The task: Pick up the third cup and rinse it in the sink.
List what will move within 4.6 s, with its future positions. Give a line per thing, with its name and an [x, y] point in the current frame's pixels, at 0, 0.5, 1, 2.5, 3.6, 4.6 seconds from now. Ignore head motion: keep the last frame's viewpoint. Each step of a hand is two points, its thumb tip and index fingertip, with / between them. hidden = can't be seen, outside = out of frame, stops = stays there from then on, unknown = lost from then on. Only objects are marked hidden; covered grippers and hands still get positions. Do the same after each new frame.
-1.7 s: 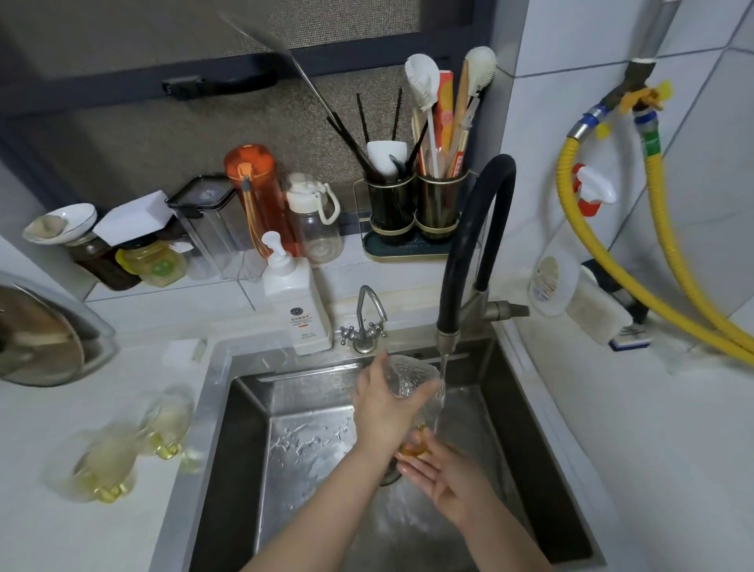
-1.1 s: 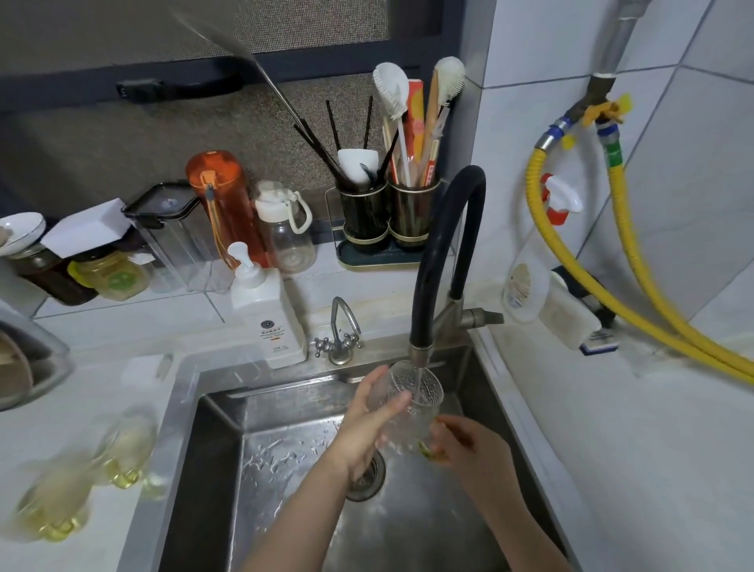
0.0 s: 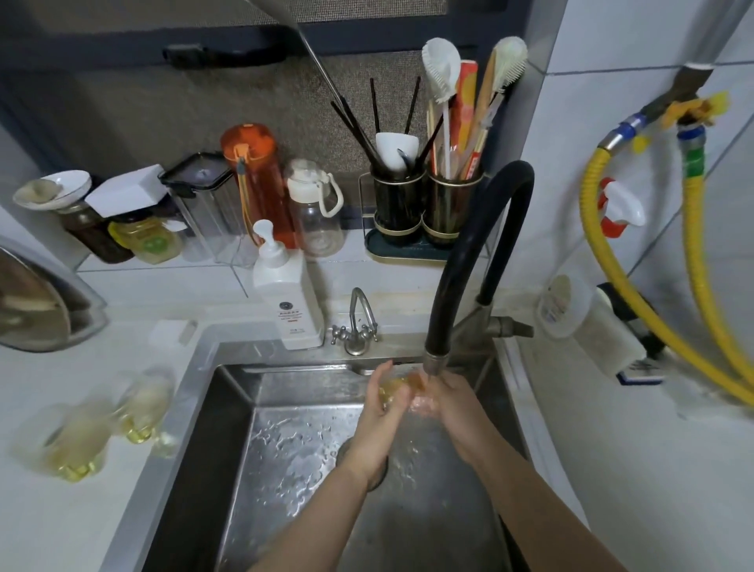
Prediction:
textured glass cup with yellow handle: [410, 396] [410, 389] [401, 394] [419, 392] [436, 393] [440, 414]
left hand: [415, 378]/[402, 363] [413, 370]/[403, 358] [392, 367]/[405, 383] [439, 386]/[398, 349] [414, 363]/[458, 393] [425, 386]/[439, 387]
right hand: [414, 371]/[399, 380] [413, 393]/[402, 397] [385, 406]/[376, 409] [438, 415]/[444, 406] [508, 349]/[521, 330] [505, 349]/[514, 327]

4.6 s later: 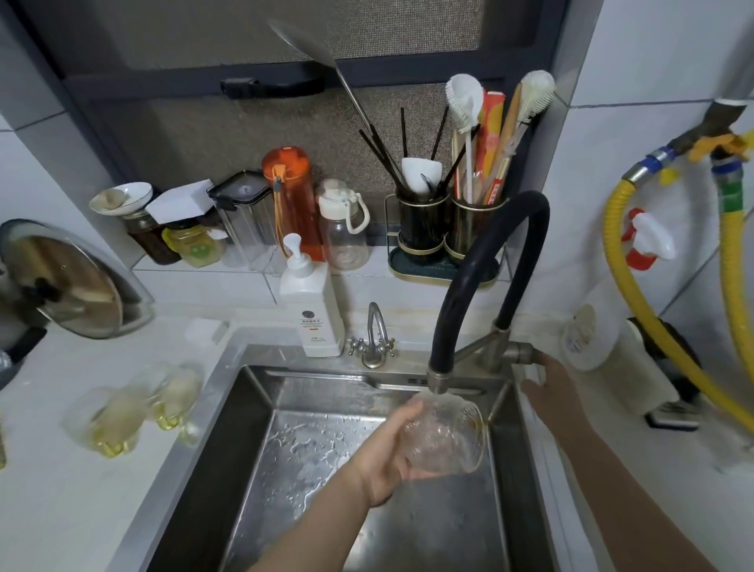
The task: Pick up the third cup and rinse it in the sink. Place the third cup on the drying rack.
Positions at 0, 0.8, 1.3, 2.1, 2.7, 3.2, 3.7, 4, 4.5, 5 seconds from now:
textured glass cup with yellow handle: [443, 434] [365, 446] [231, 512] [90, 538] outside outside outside outside outside outside
left hand: [430, 404]/[445, 406] [394, 467]/[366, 390] [272, 534]/[257, 434] [100, 507]/[147, 456] outside outside outside outside outside outside
right hand: [519, 376]/[531, 354] [388, 479]/[393, 445] [255, 532]/[279, 494] [115, 550]/[156, 475] outside outside outside outside outside outside

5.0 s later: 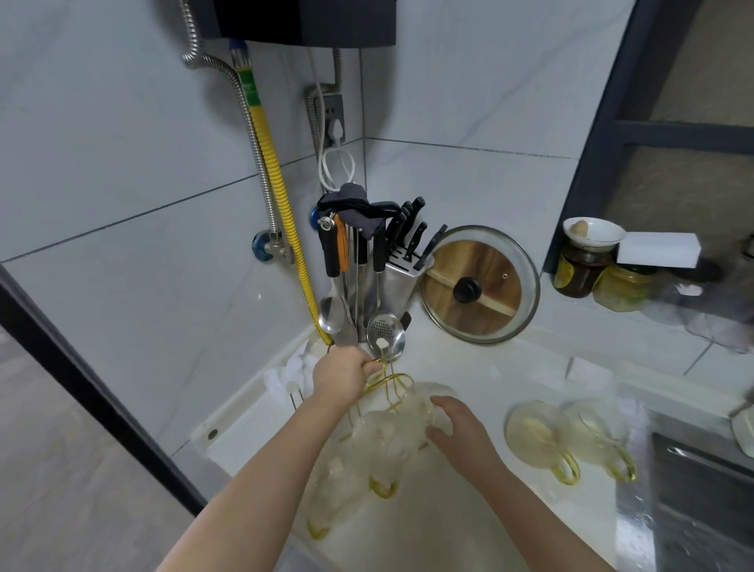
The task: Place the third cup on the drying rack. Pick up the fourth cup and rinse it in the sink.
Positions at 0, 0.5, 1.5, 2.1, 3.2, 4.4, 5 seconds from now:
textured glass cup with yellow handle: [429, 412] [455, 392] [455, 392] [455, 392] [455, 392] hidden hidden
textured glass cup with yellow handle: [537, 434] [537, 434] [537, 434] [537, 434] [554, 449] outside outside
gold wire cup drying rack: [359, 422] [389, 481] [397, 455] [411, 449] [391, 427] stops
left hand: [380, 361]/[363, 377] [406, 396]/[400, 387] [388, 379]/[396, 383] [408, 360]/[413, 351] [569, 484]/[535, 442] outside outside
right hand: [428, 427]/[431, 396] [395, 438]/[399, 407] [426, 408]/[417, 407] [464, 402]/[461, 385] [592, 486]/[596, 494] outside outside

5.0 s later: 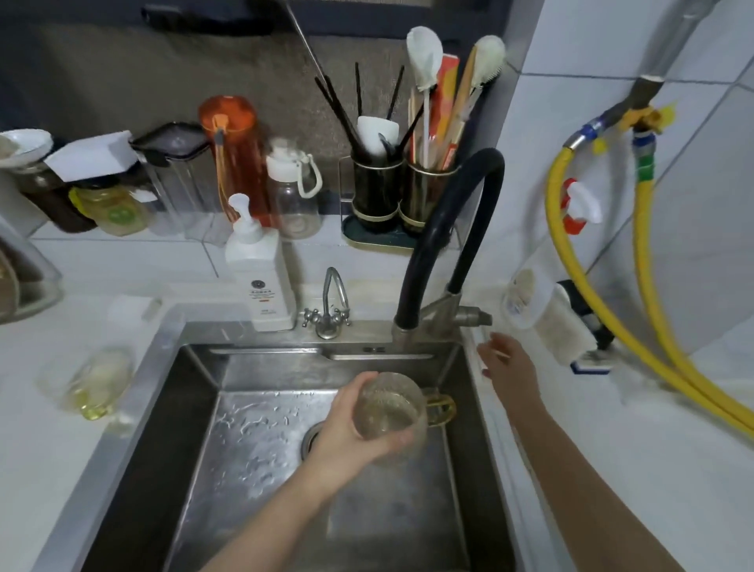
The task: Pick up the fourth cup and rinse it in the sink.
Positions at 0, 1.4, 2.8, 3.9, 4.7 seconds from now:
textured glass cup with yellow handle: [390, 415] [387, 420] [383, 401] [400, 407] [401, 417]
left hand: [413, 440]/[381, 374] [399, 413]/[374, 382] [396, 405]/[362, 359] [400, 422]/[385, 364] [400, 421]/[385, 377]
right hand: [477, 346]/[483, 337] [428, 400]/[420, 389] [432, 398]/[423, 393] [438, 414]/[433, 415] [438, 434]/[437, 435]

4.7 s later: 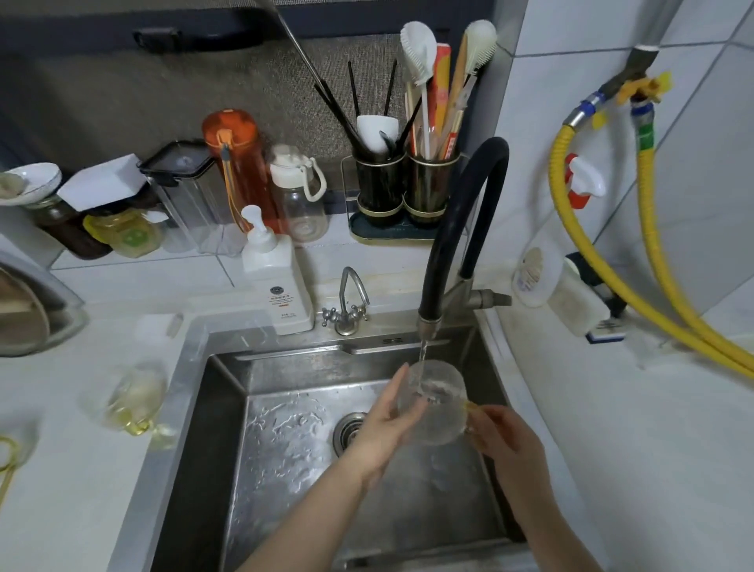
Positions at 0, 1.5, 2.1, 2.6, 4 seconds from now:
textured glass cup with yellow handle: [431, 402] [375, 406] [389, 390] [412, 369] [414, 359]
left hand: [432, 406]/[412, 365] [386, 400]/[360, 357] [389, 384]/[370, 354] [395, 337]/[402, 322] [401, 338]/[381, 346]
right hand: [468, 414]/[467, 415] [410, 427]/[396, 432] [428, 409]/[417, 408] [432, 391]/[427, 366] [392, 383]/[381, 362]

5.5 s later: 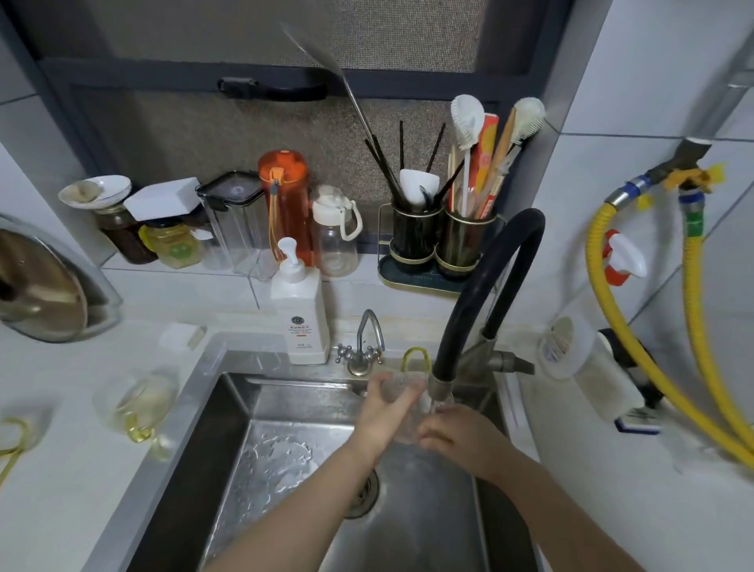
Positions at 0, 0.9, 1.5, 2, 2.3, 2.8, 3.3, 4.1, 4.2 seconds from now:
textured glass cup with yellow handle: [411, 405] [415, 418] [408, 435] [410, 436] [407, 426] [401, 424] [418, 426] [410, 428] [406, 425]
left hand: [423, 386]/[397, 374] [399, 388]/[401, 390] [408, 401]/[404, 399] [404, 396]/[412, 402] [399, 383]/[399, 392] [392, 400]/[391, 397] [413, 391]/[397, 394] [407, 387]/[398, 397] [405, 380]/[395, 392]
right hand: [418, 432]/[416, 436] [401, 446]/[390, 441] [401, 430]/[388, 439] [395, 424]/[384, 411] [400, 442]/[397, 448] [400, 416]/[390, 425] [408, 447]/[397, 430] [398, 459]/[395, 445] [397, 458]/[404, 452]

